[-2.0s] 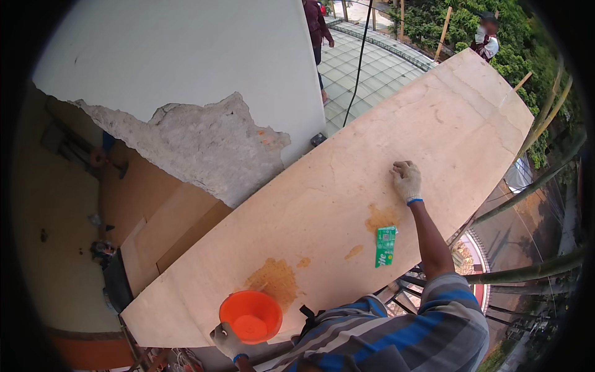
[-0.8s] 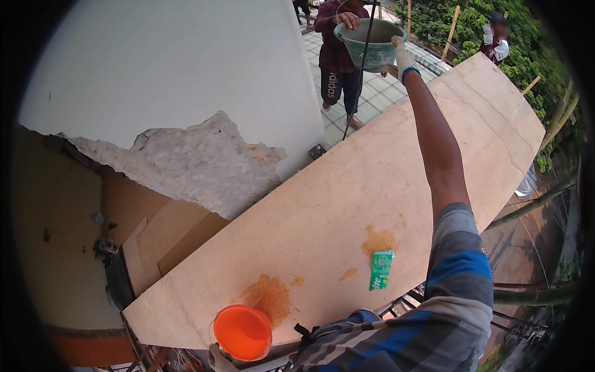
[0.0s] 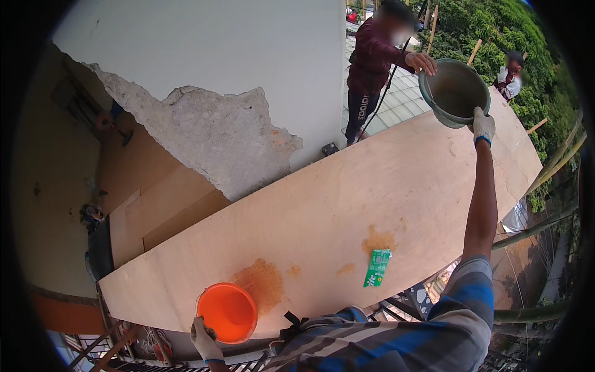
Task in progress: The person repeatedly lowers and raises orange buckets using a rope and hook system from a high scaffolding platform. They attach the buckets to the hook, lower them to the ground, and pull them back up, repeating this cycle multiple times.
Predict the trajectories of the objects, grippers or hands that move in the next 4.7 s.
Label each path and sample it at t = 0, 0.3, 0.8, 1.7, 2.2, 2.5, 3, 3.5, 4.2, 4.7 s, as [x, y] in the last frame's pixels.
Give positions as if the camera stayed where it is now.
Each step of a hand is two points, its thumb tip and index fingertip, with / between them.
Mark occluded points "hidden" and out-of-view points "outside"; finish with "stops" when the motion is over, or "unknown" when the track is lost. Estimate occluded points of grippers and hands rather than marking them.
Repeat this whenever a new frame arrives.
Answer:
orange plastic bucket: [227, 312] [225, 316] [204, 335] outside outside outside outside outside outside [150, 370]
grey-green bucket: [455, 92] [451, 134] [282, 252] [185, 323] [174, 344] [166, 344] [132, 345] [127, 349] [124, 354] [132, 353]
left hand: [195, 318]/[202, 318] [193, 320]/[203, 319] [200, 326]/[212, 320] outside/[186, 367] outside/[176, 369] [164, 371]/[165, 366] [128, 368]/[128, 365] [118, 361]/[118, 360] [136, 361]/[136, 360] [150, 367]/[150, 366]
right hand: [475, 105]/[477, 116] [495, 144]/[490, 150] [326, 230]/[328, 217] [162, 316]/[156, 310] [160, 323]/[158, 317] [154, 323]/[153, 319] [124, 326]/[123, 322] [122, 332]/[122, 328] [124, 340]/[126, 338] [135, 339]/[137, 337]

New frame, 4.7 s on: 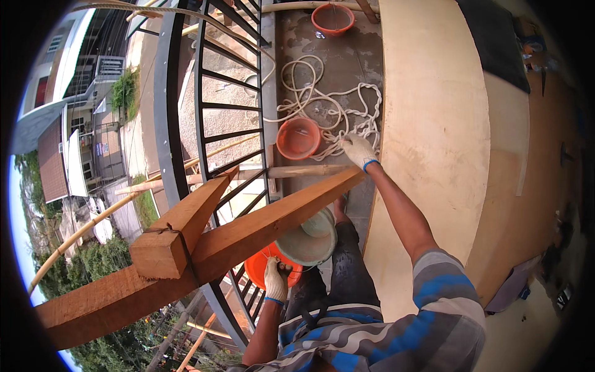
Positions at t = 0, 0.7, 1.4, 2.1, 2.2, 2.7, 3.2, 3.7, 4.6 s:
orange plastic bucket: [267, 266] [271, 224] [264, 226] [295, 275] [297, 279] [290, 316] outside [141, 366] [95, 240]
grey-green bucket: [307, 236] [303, 196] [281, 157] [304, 230] [304, 236] [290, 275] [194, 368] [121, 322] [98, 201]
orange plastic bucket: [298, 139] [307, 126] [295, 108] [272, 196] [276, 199] [271, 241] [151, 344] [73, 278] [70, 159]
left hand: [272, 257]/[277, 260] [276, 224]/[280, 227] [285, 172]/[296, 166] [296, 244]/[301, 246] [305, 251]/[308, 253] [306, 292]/[312, 293] outside [98, 329]/[102, 329] [74, 189]/[77, 189]
right hand: [341, 141]/[345, 140] [301, 123]/[301, 124] [299, 183]/[293, 178] [323, 155]/[317, 154] [329, 153]/[321, 154] [351, 148]/[345, 143] [260, 82]/[248, 67] unknown

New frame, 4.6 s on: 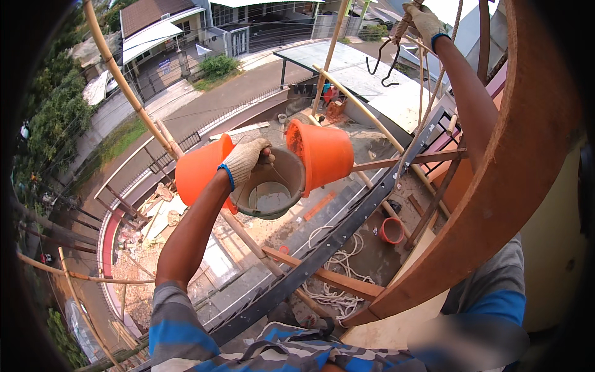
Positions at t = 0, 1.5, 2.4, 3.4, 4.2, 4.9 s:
orange plastic bucket: [203, 173] [280, 135] [269, 177] [323, 187] [288, 216] [276, 230]
grey-green bucket: [270, 183] [285, 184] [280, 204] [311, 191] [291, 222] [278, 236]
orange plastic bucket: [322, 155] [318, 202] [304, 220] [302, 202] [287, 231] [285, 234]
thick twisted rope: [412, 13] [342, 76] [416, 160] [406, 200] [413, 201] [413, 210]
metal double hook: [384, 63] [316, 125] [294, 183] hidden hidden hidden
left hand: [266, 140]/[269, 147] [301, 152]/[296, 155] [267, 206]/[263, 202] [245, 299]/[243, 301] [235, 302]/[236, 305] [235, 304]/[235, 310]
right hand: [408, 5]/[414, 8] [328, 80]/[335, 81] [401, 150]/[396, 153] [392, 190]/[387, 191] [399, 188]/[394, 189] [398, 194]/[393, 195]

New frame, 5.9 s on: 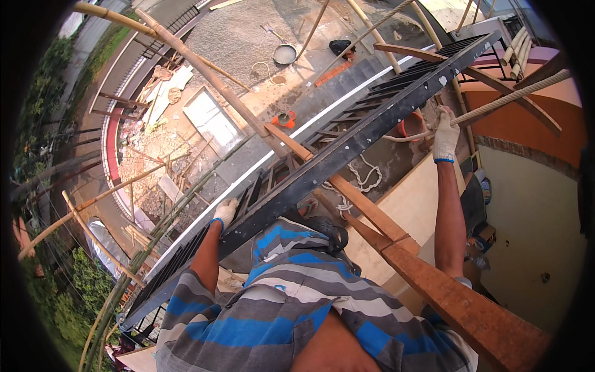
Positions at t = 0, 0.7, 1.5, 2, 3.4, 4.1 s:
thick twisted rope: [446, 125] [450, 128] [464, 122] [445, 136] [435, 177] [463, 193]
left hand: [235, 199]/[235, 204] [236, 201]/[237, 206] [237, 200]/[238, 205] [235, 197]/[235, 203] [260, 181]/[253, 173] [260, 181]/[253, 174]
right hand: [443, 109]/[437, 107] [447, 112]/[443, 109] [465, 105]/[457, 103] [438, 123]/[434, 121] [495, 116]/[488, 106] [504, 163]/[500, 146]

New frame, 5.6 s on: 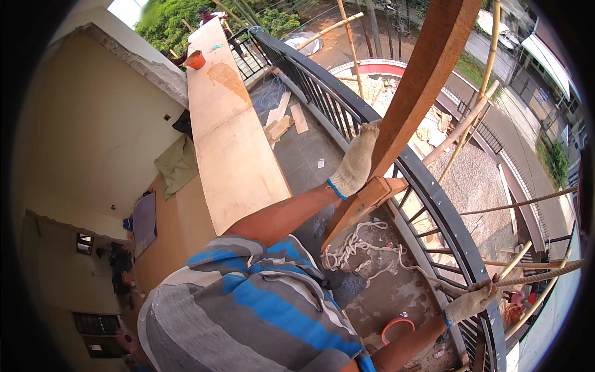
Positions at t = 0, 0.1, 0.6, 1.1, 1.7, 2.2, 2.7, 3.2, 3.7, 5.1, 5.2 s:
thick twisted rope: [479, 290] [485, 289] [497, 281] [497, 281] [495, 297] [504, 318] [538, 307] [544, 283] [539, 294] [526, 313] [523, 315]
left hand: [367, 122]/[383, 121] [384, 134]/[386, 128] [361, 117]/[376, 114] [358, 110]/[371, 102] [357, 110]/[365, 103] [477, 277]/[484, 271] [469, 270]/[477, 266] [468, 271]/[477, 266] [468, 270]/[477, 266] stops
right hand: [491, 282]/[494, 274] [497, 282]/[499, 274] [500, 280]/[502, 272] [503, 277]/[503, 271] [498, 295]/[495, 289] [509, 322]/[506, 315] [546, 317]/[538, 307] [548, 294]/[544, 278] [542, 307]/[535, 292] [527, 321]/[517, 310] [522, 319]/[515, 311]

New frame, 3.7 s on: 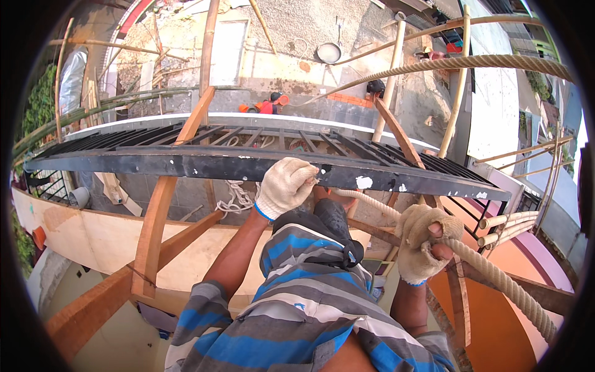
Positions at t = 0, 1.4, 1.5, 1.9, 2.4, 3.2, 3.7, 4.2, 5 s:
thick twisted rope: [435, 234] [434, 229] [432, 227] [399, 213] [440, 237] hidden [424, 334] [387, 213] [455, 277]
left hand: [310, 179]/[314, 171] [309, 174]/[314, 168] [309, 174]/[314, 168] [311, 172]/[314, 164] [564, 255]/[575, 215] unknown
right hand: [445, 270]/[426, 226] [435, 257]/[417, 220] [427, 248]/[414, 217] [387, 215]/[383, 201] [346, 205]/[347, 203] [462, 283]/[458, 230] unknown

